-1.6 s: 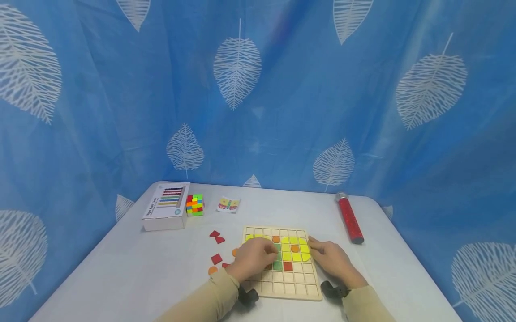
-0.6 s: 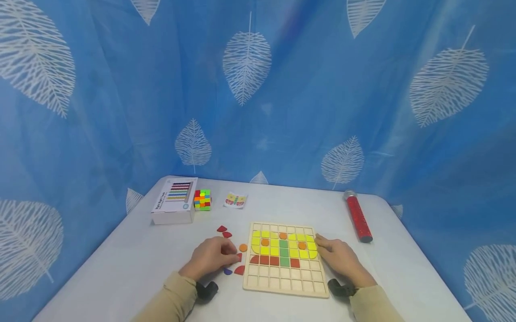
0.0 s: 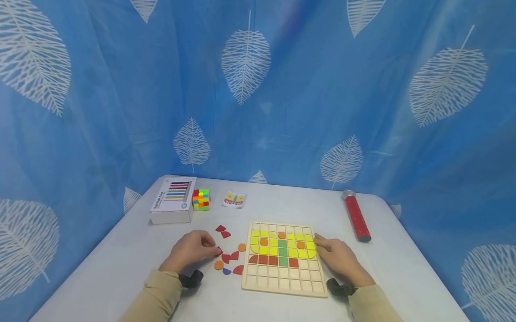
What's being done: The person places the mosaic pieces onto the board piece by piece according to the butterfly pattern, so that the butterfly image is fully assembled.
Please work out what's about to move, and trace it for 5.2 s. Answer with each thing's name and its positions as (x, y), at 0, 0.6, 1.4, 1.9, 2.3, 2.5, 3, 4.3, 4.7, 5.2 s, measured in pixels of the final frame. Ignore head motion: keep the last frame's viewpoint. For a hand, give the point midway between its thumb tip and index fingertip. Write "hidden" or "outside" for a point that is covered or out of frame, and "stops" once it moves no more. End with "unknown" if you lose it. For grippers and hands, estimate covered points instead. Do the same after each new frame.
red square mosaic piece: (218, 251) (219, 250) (219, 250) (219, 249) (219, 249) (218, 249) (224, 243) (304, 264) stops
left hand: (217, 251) (217, 253) (217, 253) (217, 252) (217, 251) (217, 250) (222, 243) (303, 263) (304, 262) (231, 227)

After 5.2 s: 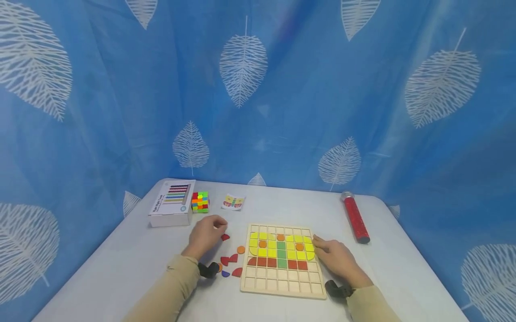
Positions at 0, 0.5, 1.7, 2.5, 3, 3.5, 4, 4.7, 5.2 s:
red quarter-circle mosaic piece: (220, 230) (220, 229) (216, 230) (231, 231) (262, 235) (304, 252) (313, 265) stops
left hand: (229, 229) (221, 232) (217, 233) (234, 233) (265, 238) (304, 255) (316, 263) (314, 264) (236, 230)

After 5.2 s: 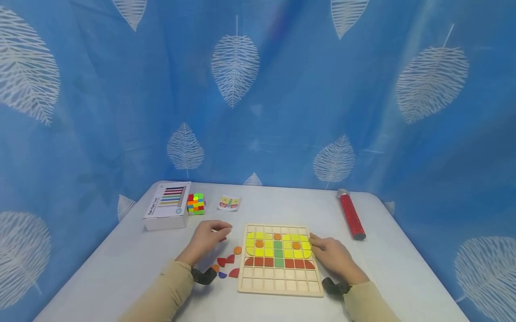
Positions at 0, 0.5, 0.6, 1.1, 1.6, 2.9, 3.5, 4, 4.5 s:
red quarter-circle mosaic piece: (221, 238) (221, 238) (222, 237) (224, 238) (246, 270) stops
orange round mosaic piece: (237, 250) (237, 250) (237, 250) (237, 250) (237, 250) (237, 250) (238, 251) (238, 249) (258, 266)
left hand: (232, 231) (220, 237) (222, 239) (225, 241) (245, 270) (237, 247) (239, 253) (238, 252) (259, 265)

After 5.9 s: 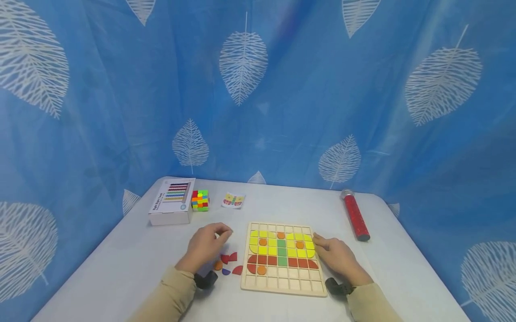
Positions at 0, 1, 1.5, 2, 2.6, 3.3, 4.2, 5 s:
red quarter-circle mosaic piece: (225, 259) (225, 257) (235, 244) (271, 267) stops
left hand: (234, 238) (228, 257) (238, 247) (275, 268) (278, 275) (278, 276) (275, 273) (229, 274)

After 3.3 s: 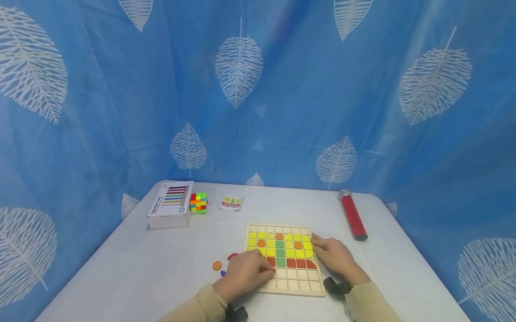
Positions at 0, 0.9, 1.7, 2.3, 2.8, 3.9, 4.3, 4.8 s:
blue semicircle mosaic piece: (223, 273) (223, 273) (225, 271) (242, 267) (281, 269) stops
left hand: (276, 277) (273, 273) (227, 275) (244, 272) (282, 276) (283, 272) (284, 271) (238, 253)

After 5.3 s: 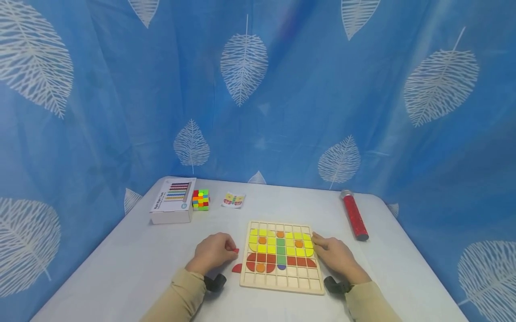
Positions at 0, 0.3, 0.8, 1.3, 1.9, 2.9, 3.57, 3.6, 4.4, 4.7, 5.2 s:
red quarter-circle mosaic piece: (235, 250) (236, 250) (236, 248) (245, 247) (277, 253) (292, 271) stops
orange round mosaic piece: (219, 262) (219, 262) (219, 262) (219, 262) (219, 262) (219, 262) (221, 260) (221, 260) (223, 257) (235, 252) (266, 255)
left hand: (237, 256) (237, 255) (236, 250) (246, 249) (279, 255) (296, 276) (248, 251) (242, 250) (226, 258) (237, 253) (268, 256)

